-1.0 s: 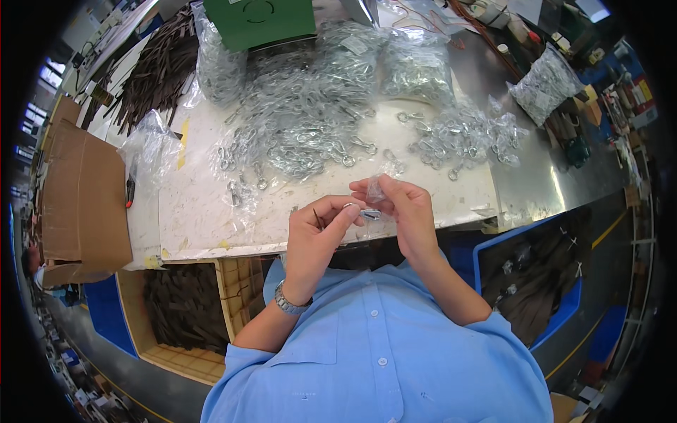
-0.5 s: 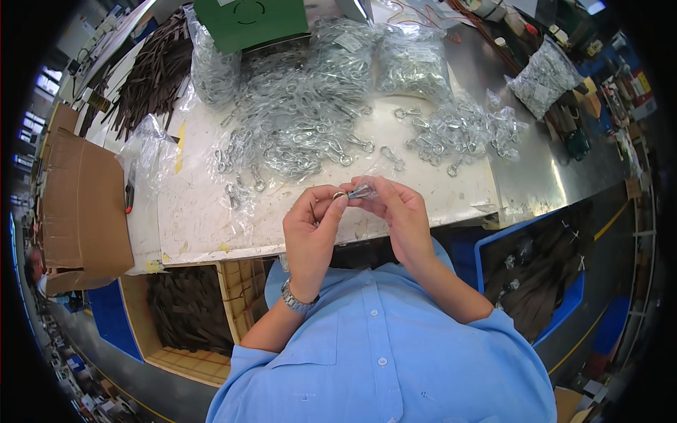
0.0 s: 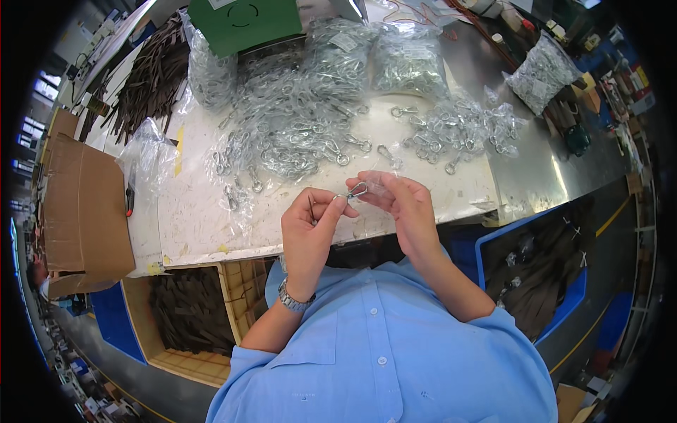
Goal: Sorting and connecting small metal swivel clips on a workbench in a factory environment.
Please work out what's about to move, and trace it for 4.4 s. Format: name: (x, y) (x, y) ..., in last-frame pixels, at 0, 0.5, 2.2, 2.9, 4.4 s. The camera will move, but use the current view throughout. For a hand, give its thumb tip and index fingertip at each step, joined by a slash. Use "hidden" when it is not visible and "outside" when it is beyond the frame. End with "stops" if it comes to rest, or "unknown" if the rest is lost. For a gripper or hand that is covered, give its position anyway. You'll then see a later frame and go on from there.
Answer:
metal swivel clip: (351, 194) (362, 187) hidden hidden (413, 180)
small clear plastic wrapper: (377, 188) hidden (364, 247) (367, 241) hidden
left hand: (341, 199)/(339, 203) (350, 196)/(351, 201) (340, 244)/(381, 223) (320, 241)/(356, 220) (378, 182)/(386, 172)
right hand: (389, 172)/(362, 176) (370, 186)/(347, 185) (372, 255)/(368, 266) (374, 228)/(372, 247) (457, 157)/(430, 162)

